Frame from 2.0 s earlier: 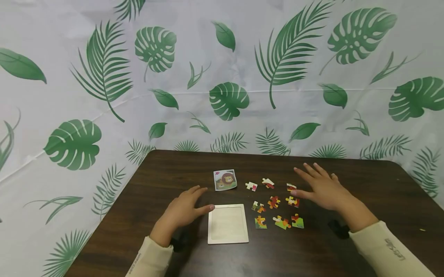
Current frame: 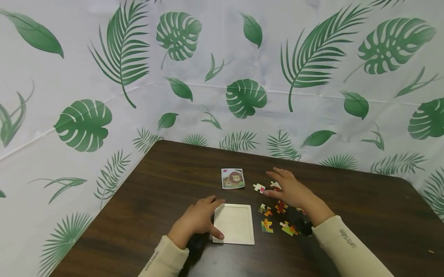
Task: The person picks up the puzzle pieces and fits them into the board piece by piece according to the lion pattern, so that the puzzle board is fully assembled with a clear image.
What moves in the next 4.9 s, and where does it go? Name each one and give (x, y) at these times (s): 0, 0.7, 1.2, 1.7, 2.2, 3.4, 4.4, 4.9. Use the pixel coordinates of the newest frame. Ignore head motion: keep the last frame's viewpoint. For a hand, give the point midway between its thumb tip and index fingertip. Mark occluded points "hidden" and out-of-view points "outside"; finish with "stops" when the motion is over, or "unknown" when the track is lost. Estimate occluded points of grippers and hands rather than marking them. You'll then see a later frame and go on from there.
white puzzle piece with pink flower: (259, 188) (259, 188) (259, 187) (259, 187) (259, 186) (255, 188) (237, 197) (229, 203)
right hand: (268, 182) (259, 185) (261, 188) (262, 187) (262, 187) (258, 187) (239, 196) (231, 200)

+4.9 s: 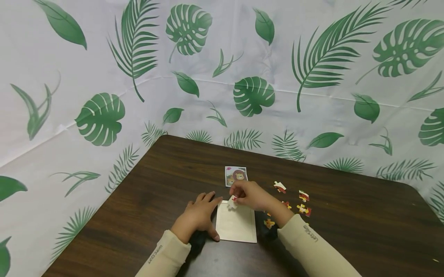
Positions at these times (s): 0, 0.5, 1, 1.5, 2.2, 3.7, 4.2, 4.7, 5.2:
right hand: (235, 198) (234, 201) (234, 202) (233, 201) (228, 201) (230, 204) (232, 203) (233, 212) (233, 210)

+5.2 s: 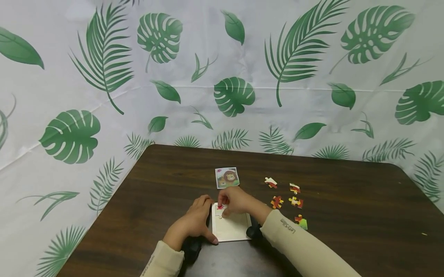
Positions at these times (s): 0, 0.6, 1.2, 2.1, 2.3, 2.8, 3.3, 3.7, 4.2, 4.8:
right hand: (224, 211) (224, 212) (224, 209) (266, 181) (270, 180) (272, 182) (274, 182) (274, 182) stops

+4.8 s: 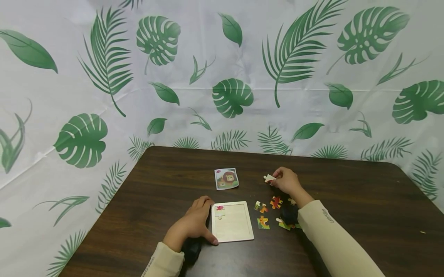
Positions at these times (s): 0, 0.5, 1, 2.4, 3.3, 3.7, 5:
white puzzle piece with brown mane: (270, 179) (265, 181) (254, 185) (232, 210) stops
right hand: (275, 179) (270, 178) (259, 183) (233, 205) stops

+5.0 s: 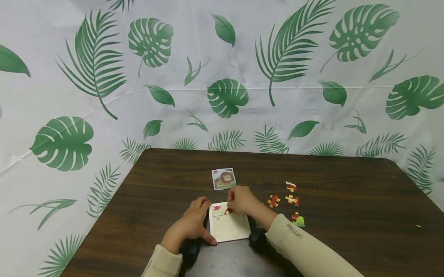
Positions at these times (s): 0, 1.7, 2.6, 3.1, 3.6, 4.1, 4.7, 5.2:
white, red and yellow puzzle piece: (291, 186) (291, 186) (291, 185) (291, 185) (289, 185) (278, 185) (255, 194) (245, 203)
right hand: (232, 203) (290, 184) (292, 186) (292, 185) (290, 184) (279, 184) (256, 193) (246, 200)

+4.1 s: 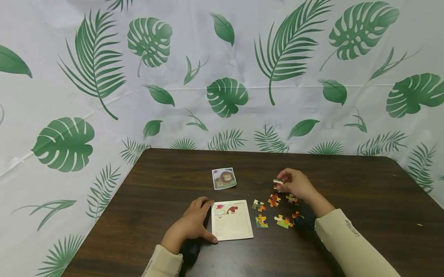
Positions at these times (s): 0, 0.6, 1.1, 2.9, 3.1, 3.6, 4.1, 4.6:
white, red and yellow puzzle piece: (278, 184) (255, 194) (245, 203) (241, 209) stops
right hand: (279, 183) (257, 192) (246, 200) (242, 204) (242, 204) (242, 205) (241, 206) (243, 203)

